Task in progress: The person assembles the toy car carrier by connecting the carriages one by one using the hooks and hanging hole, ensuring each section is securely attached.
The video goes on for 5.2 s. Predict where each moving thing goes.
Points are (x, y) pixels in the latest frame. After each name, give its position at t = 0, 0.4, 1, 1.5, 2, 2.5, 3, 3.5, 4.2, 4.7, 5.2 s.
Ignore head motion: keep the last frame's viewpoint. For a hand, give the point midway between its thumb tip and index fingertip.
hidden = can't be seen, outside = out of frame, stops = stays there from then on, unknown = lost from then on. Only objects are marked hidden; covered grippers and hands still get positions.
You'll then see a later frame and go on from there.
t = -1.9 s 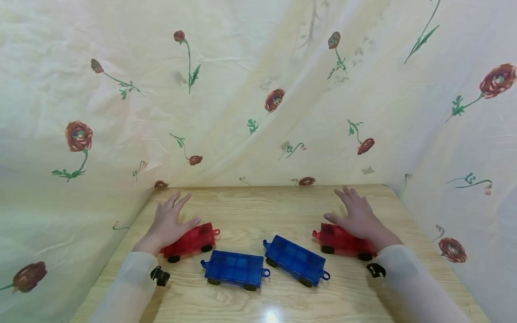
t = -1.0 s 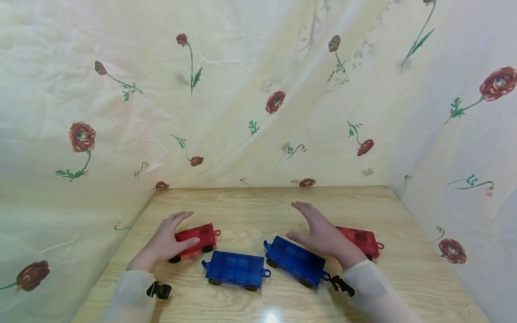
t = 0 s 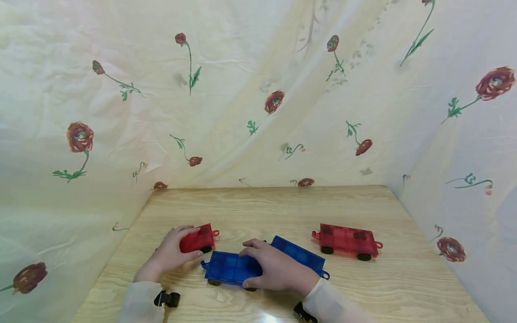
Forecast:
blue toy carriage: (235, 269) (235, 270) (237, 264) (238, 255) (241, 248) stops
right hand: (248, 270) (249, 277) (251, 270) (251, 261) (253, 253) stops

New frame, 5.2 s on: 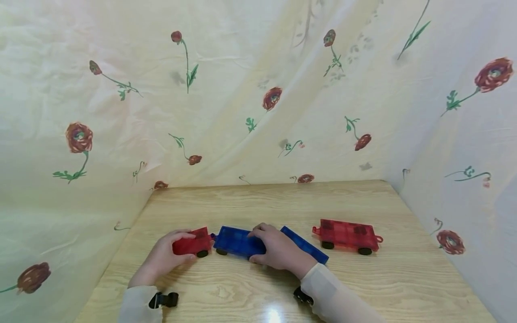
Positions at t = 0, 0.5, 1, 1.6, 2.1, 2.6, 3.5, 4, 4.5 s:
red toy carriage: (183, 244) (179, 246) (172, 249) (173, 249) (171, 251) (171, 251) (171, 251) (166, 254) (162, 255)
blue toy carriage: (241, 244) (237, 243) (230, 243) (230, 243) (230, 243) (229, 243) (229, 244) (226, 245) (223, 244)
blue toy carriage: (301, 252) (301, 252) (301, 252) (301, 252) (299, 253) (298, 252) (297, 252) (295, 249) (291, 244)
left hand: (204, 246) (199, 248) (191, 250) (193, 244) (217, 232) (247, 235) (254, 245) (251, 245) (247, 244)
right hand: (256, 248) (271, 239) (287, 237) (295, 236) (295, 239) (296, 243) (294, 245) (293, 244) (290, 240)

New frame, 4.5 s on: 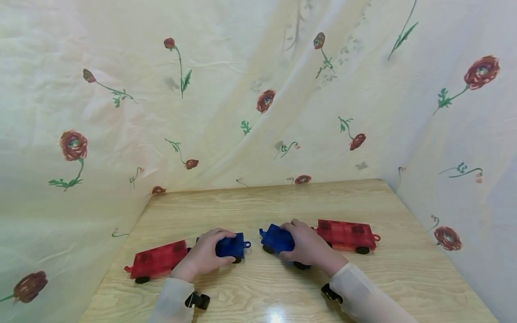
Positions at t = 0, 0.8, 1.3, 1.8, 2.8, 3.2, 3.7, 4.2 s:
blue toy carriage: (288, 245) (288, 245) (287, 246) (284, 247) (279, 251) stops
right hand: (287, 241) (287, 242) (286, 242) (284, 245) (279, 249) stops

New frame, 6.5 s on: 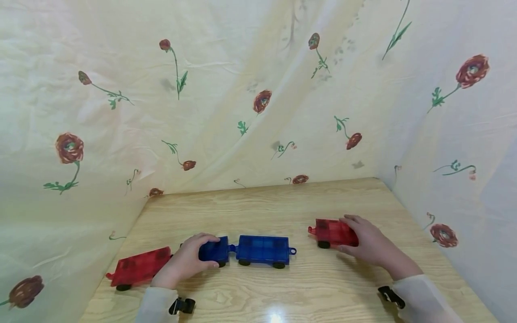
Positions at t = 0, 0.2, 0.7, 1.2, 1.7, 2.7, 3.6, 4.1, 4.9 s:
blue toy carriage: (205, 251) (205, 251) (203, 253) (203, 253) (203, 253) (197, 256) stops
red toy carriage: (343, 234) (342, 234) (343, 234) (343, 234) (339, 235) (329, 238) (322, 243) (318, 247) (318, 247)
left hand: (228, 251) (230, 249) (253, 244) (277, 249) (281, 251) (276, 254) (273, 253) stops
right hand: (347, 233) (346, 233) (341, 234) (339, 234) (335, 235) (325, 239) (318, 244) (315, 248) (314, 248)

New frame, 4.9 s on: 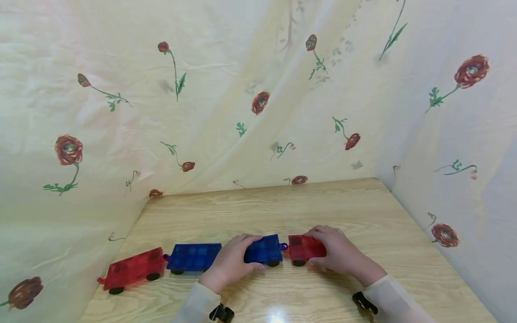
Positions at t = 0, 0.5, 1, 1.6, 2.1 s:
red toy carriage: (134, 269) (134, 269) (134, 269) (144, 267) (153, 265)
blue toy carriage: (195, 257) (195, 257) (195, 257) (205, 256) (213, 256)
blue toy carriage: (255, 252) (256, 253) (261, 253) (266, 253) (274, 252)
red toy carriage: (316, 248) (317, 247) (317, 248) (326, 248) (335, 247)
right hand: (313, 248) (314, 248) (315, 249) (324, 248) (334, 248)

